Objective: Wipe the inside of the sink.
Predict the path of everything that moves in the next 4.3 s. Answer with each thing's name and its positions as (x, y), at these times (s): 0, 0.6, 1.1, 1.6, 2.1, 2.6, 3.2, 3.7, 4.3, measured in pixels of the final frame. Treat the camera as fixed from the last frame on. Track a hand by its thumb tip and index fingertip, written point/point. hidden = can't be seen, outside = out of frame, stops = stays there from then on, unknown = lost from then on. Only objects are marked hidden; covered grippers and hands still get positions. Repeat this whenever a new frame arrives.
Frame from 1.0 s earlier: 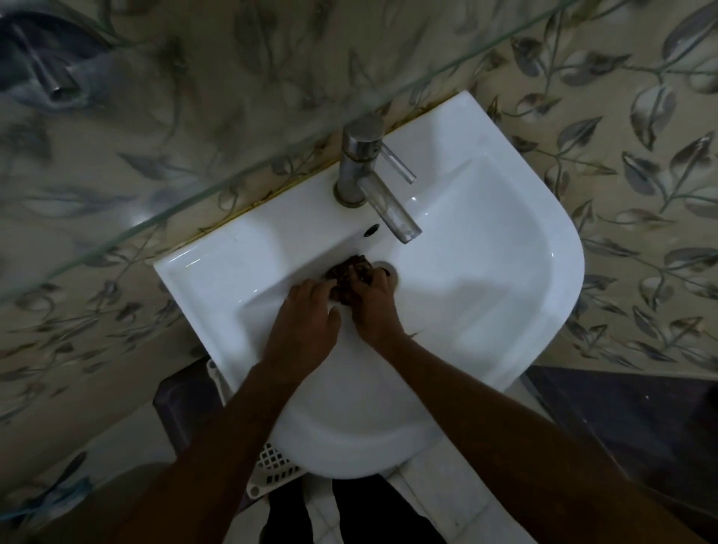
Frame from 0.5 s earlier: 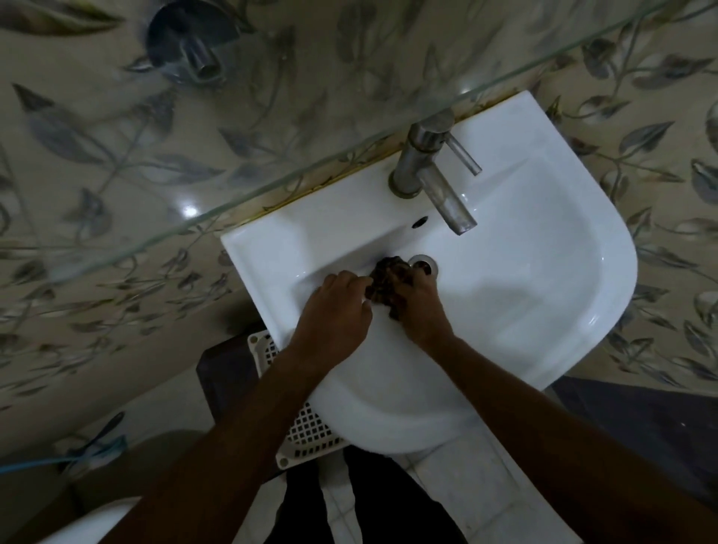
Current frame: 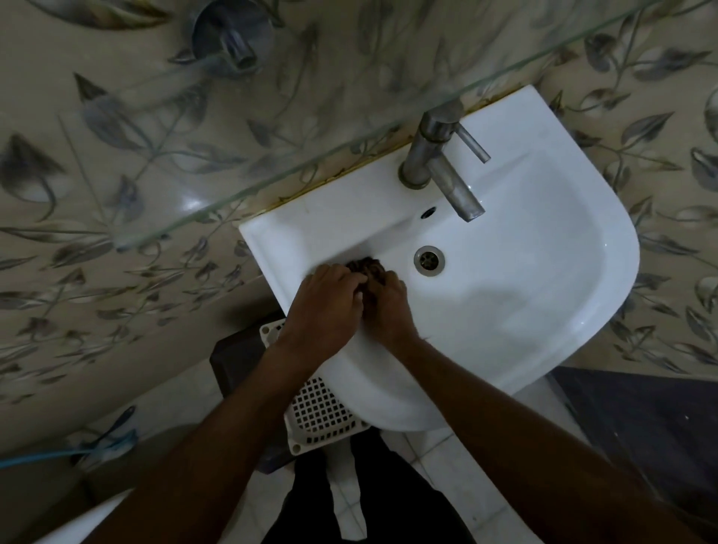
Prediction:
dark brown patterned rag: (367, 275) (354, 292) (337, 292) (387, 326) (405, 329) (467, 334) (537, 286) (486, 301) (418, 245)
left hand: (358, 292)/(361, 277) (320, 300)/(331, 287) (308, 296)/(316, 272) (358, 305)/(368, 282) (378, 311)/(389, 292) (436, 308)/(440, 295) (438, 293)/(451, 281) (411, 281)/(420, 267) (387, 291)/(391, 274)
right hand: (367, 298)/(361, 287) (363, 304)/(365, 308) (347, 302)/(356, 323) (381, 341)/(390, 332) (393, 359)/(401, 334) (474, 335)/(481, 328) (536, 323)/(549, 296) (486, 325)/(484, 281) (422, 261)/(425, 239)

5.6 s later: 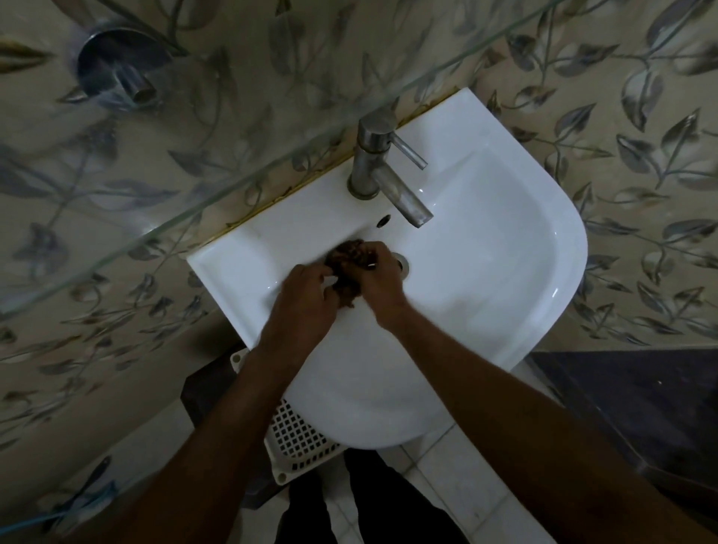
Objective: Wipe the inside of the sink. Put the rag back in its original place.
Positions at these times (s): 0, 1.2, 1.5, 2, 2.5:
dark brown patterned rag: (349, 266) (265, 330) (191, 447) (274, 423) (282, 427)
left hand: (331, 286)/(329, 268) (184, 362)/(197, 346) (155, 468)/(164, 453) (247, 454)/(255, 433) (266, 456)/(270, 433)
right hand: (340, 262)/(351, 250) (258, 313)/(269, 296) (178, 440)/(187, 421) (249, 425)/(270, 414) (274, 423)/(280, 408)

